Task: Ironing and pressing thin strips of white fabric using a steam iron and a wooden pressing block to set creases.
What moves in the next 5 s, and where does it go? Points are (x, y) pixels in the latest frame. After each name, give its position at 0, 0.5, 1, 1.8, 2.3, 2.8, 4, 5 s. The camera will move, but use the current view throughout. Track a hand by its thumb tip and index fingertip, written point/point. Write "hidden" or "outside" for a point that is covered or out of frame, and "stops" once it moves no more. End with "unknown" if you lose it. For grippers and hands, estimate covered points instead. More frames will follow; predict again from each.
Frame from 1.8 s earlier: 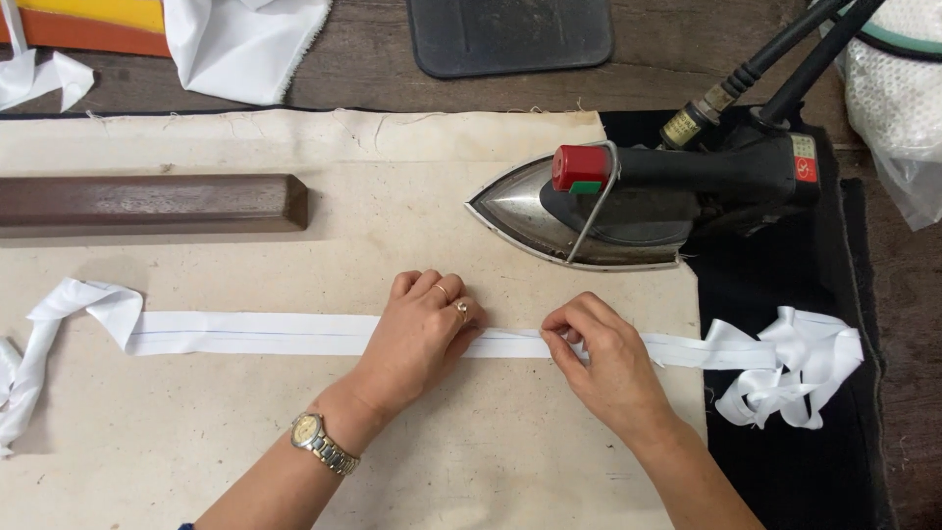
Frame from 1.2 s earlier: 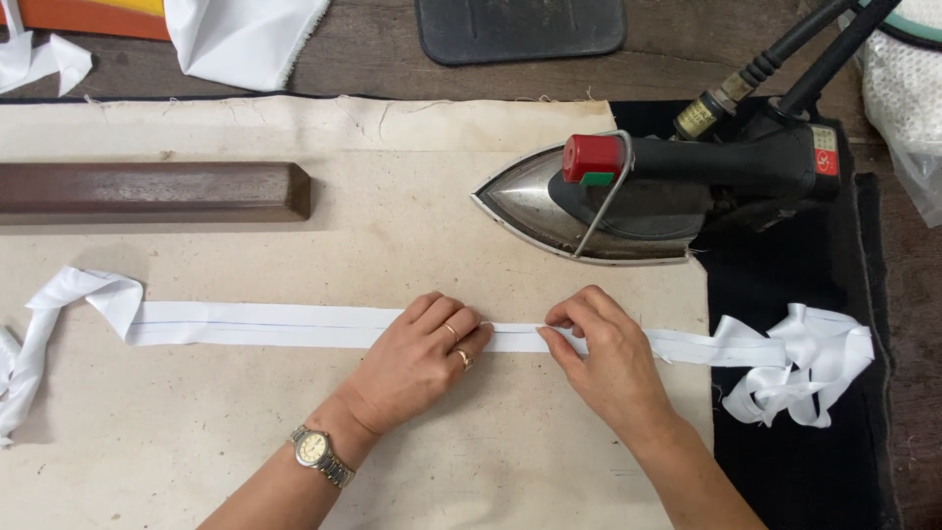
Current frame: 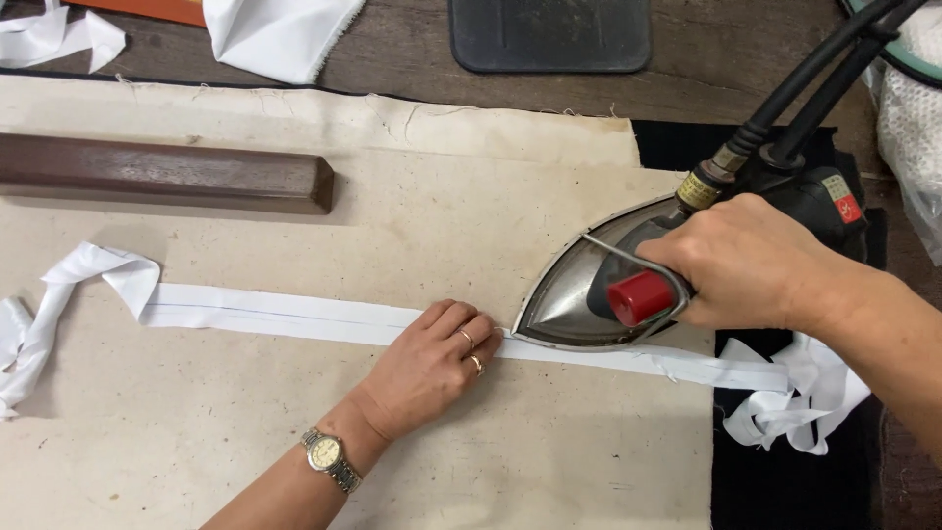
black and steel steam iron with red button: (674, 271) (663, 273) (658, 274) (639, 276) (632, 278) (630, 276) (610, 281) (594, 281)
long white fabric strip with blue line: (511, 346) (497, 344) (494, 345) (484, 346) (481, 347) (480, 345) (466, 347) (449, 347)
left hand: (489, 342)/(493, 338) (451, 321)/(475, 316) (458, 332)/(467, 328) (435, 330)/(452, 324) (435, 332)/(449, 328) (434, 338)/(453, 320) (409, 331)/(430, 322) (388, 331)/(402, 327)
right hand: (674, 291)/(680, 289) (654, 294)/(667, 292) (650, 296)/(661, 291) (633, 299)/(638, 291) (621, 298)/(630, 292) (622, 306)/(639, 293) (599, 307)/(619, 294) (578, 306)/(602, 300)

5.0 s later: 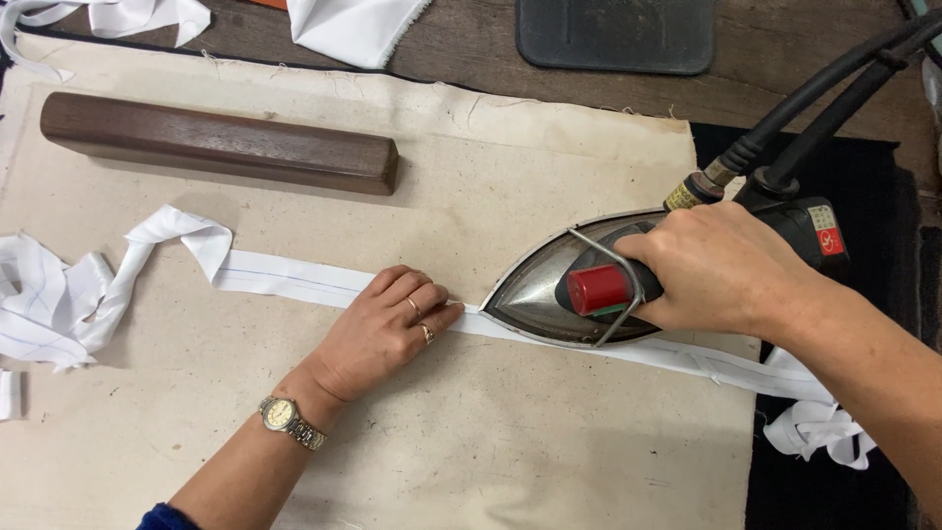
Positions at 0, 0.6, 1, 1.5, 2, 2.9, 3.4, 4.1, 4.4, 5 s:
black and steel steam iron with red button: (648, 275) (633, 275) (630, 275) (612, 274) (603, 273) (575, 270) (571, 269) (555, 266) stops
long white fabric strip with blue line: (500, 328) (474, 322) (466, 321) (454, 319) (438, 315) (413, 310) (406, 310) (380, 298) stops
left hand: (443, 309)/(457, 306) (428, 298)/(448, 288) (419, 299)/(431, 298) (421, 306)/(432, 297) (387, 299)/(411, 286) (370, 296)/(398, 279) (361, 298)/(379, 285) (237, 270)/(241, 239) (224, 255)/(222, 240) (334, 283)/(349, 277)
right hand: (631, 298)/(657, 293) (619, 297)/(636, 294) (621, 297)/(634, 293) (594, 300)/(624, 293) (587, 298)/(604, 293) (562, 296)/(575, 289) (554, 293)/(571, 289) (536, 294)/(563, 286) stops

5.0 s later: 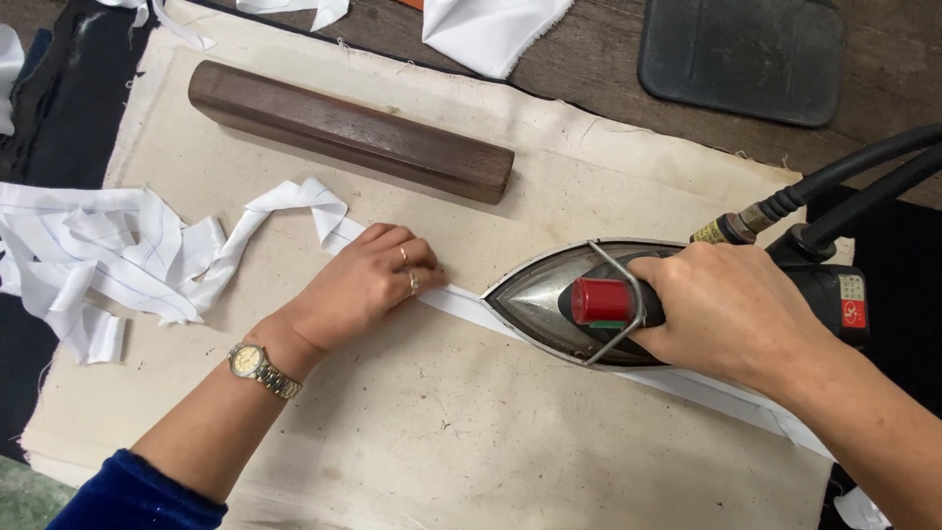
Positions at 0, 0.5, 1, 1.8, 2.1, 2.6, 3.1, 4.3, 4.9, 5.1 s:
black and steel steam iron with red button: (658, 303) (651, 300) (621, 291) (621, 290) (620, 289) (607, 287) (592, 282) (595, 283) (647, 287) (684, 294)
dark brown wooden pressing block: (352, 131) (352, 131) (352, 131) (352, 131) (352, 131) (352, 131) (352, 131) (280, 187) (318, 214) (358, 231)
long white fabric strip with blue line: (465, 305) (463, 303) (447, 299) (428, 291) (427, 293) (422, 291) (413, 291) (500, 311) stops
left hand: (430, 281)/(445, 277) (428, 287)/(440, 280) (419, 280)/(440, 267) (399, 260)/(412, 258) (395, 264)/(412, 263) (399, 270)/(406, 267) (400, 269)/(405, 266) (287, 228)/(332, 176) (328, 253)/(373, 202) (366, 269)/(410, 218)
right hand: (636, 320)/(666, 323) (626, 320)/(656, 320) (590, 306)/(627, 306) (597, 304)/(624, 309) (596, 304)/(625, 310) (584, 300)/(607, 304) (570, 294)/(595, 299) (564, 297)/(583, 289) (628, 308)/(640, 309) (676, 319)/(678, 323)

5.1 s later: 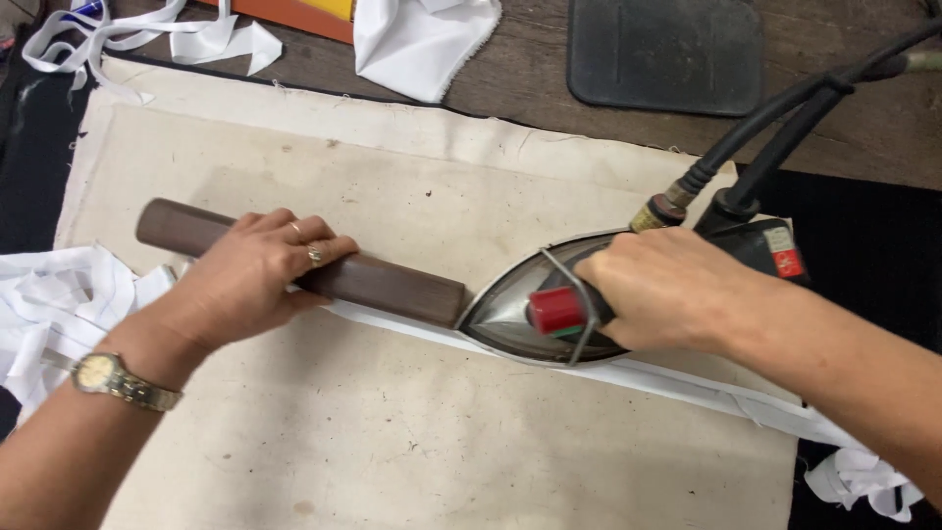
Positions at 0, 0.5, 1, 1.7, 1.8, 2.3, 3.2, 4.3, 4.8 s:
black and steel steam iron with red button: (618, 290) (715, 301) (795, 297) (801, 291) stops
dark brown wooden pressing block: (302, 264) (393, 292) (445, 304) (562, 320) (517, 292) (318, 190) stops
long white fabric strip with blue line: (434, 334) (434, 334) (434, 334) (434, 334) (434, 334) (590, 367) (605, 383) (581, 392) (583, 321)
left hand: (318, 299)/(356, 244) (412, 326)/(445, 275) (463, 337)/(499, 286) (567, 346)/(604, 304) (516, 313)/(564, 281) (472, 318)/(465, 311) (535, 381)/(531, 367) (316, 332)/(317, 322) (349, 326)/(297, 334)
right hand: (612, 315)/(615, 319) (732, 325)/(727, 327) (803, 310)/(818, 321) (806, 292)/(821, 239) (838, 309)/(859, 242) (659, 389)/(654, 384) (567, 405)/(552, 344) (778, 432)/(786, 443) (783, 425)/(783, 436)

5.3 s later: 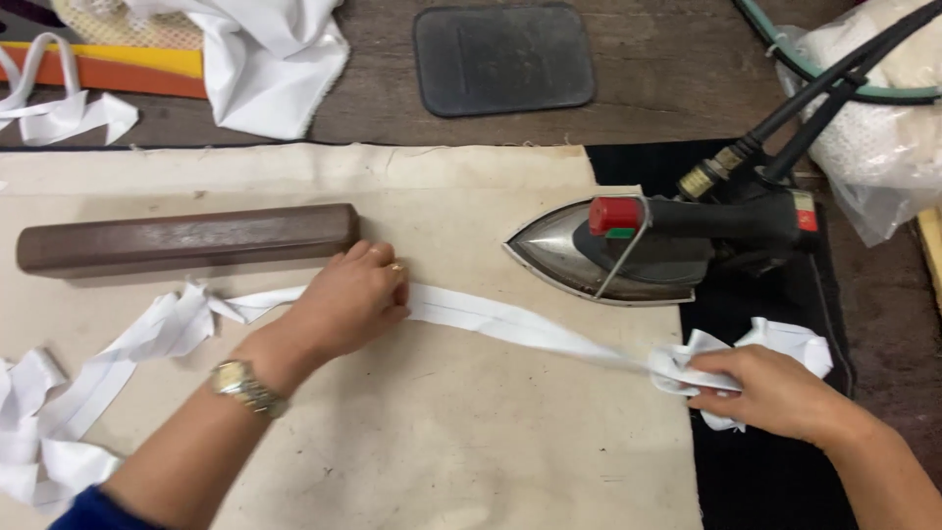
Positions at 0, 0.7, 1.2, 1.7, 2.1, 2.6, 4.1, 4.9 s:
long white fabric strip with blue line: (471, 312) (515, 339) (487, 329) (493, 364) (493, 370) (470, 353) (504, 353) (503, 354)
left hand: (400, 312)/(396, 304) (350, 356)/(351, 342) (308, 332)/(302, 303) (316, 358)/(299, 360) (318, 379)/(303, 370) (267, 346)/(260, 317) (476, 359)/(482, 348) (464, 351)/(483, 340)
right hand: (697, 402)/(690, 394) (701, 352)/(699, 352) (704, 337)/(706, 329) (722, 367)/(718, 367) (755, 377)/(749, 366) (612, 369)/(600, 358) (543, 347)/(542, 342) (658, 251)/(655, 225)

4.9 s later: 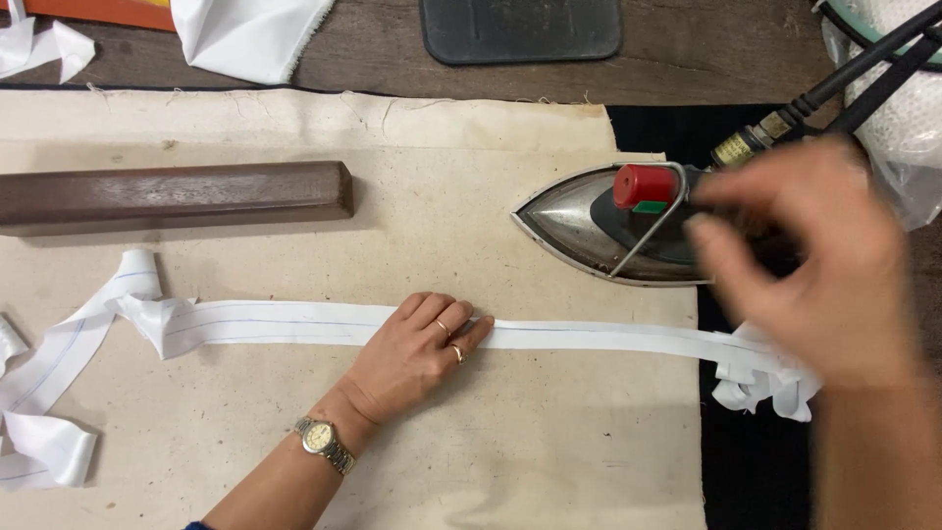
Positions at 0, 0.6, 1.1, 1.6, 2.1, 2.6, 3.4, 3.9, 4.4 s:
black and steel steam iron with red button: (684, 218) (675, 240) (659, 253) (649, 258) (643, 259) (628, 261) (613, 264) (603, 265) (600, 267)
long white fabric strip with blue line: (508, 334) (502, 335) (499, 337) (495, 339) (485, 338) (478, 339) (461, 339) (438, 337) (430, 337)
left hand: (465, 331)/(487, 319) (460, 332)/(485, 319) (464, 336)/(486, 320) (453, 332)/(483, 313) (443, 331)/(466, 319) (437, 329)/(465, 317) (422, 331)/(445, 321) (398, 324)/(413, 318) (389, 331)/(413, 320)
right hand: (697, 231)/(697, 200) (659, 254)/(683, 259) (658, 272)/(670, 271) (643, 278)/(659, 274) (639, 281)/(652, 273) (617, 283)/(635, 278) (600, 288)/(616, 280) (583, 291)/(605, 283) (575, 292)/(598, 287)

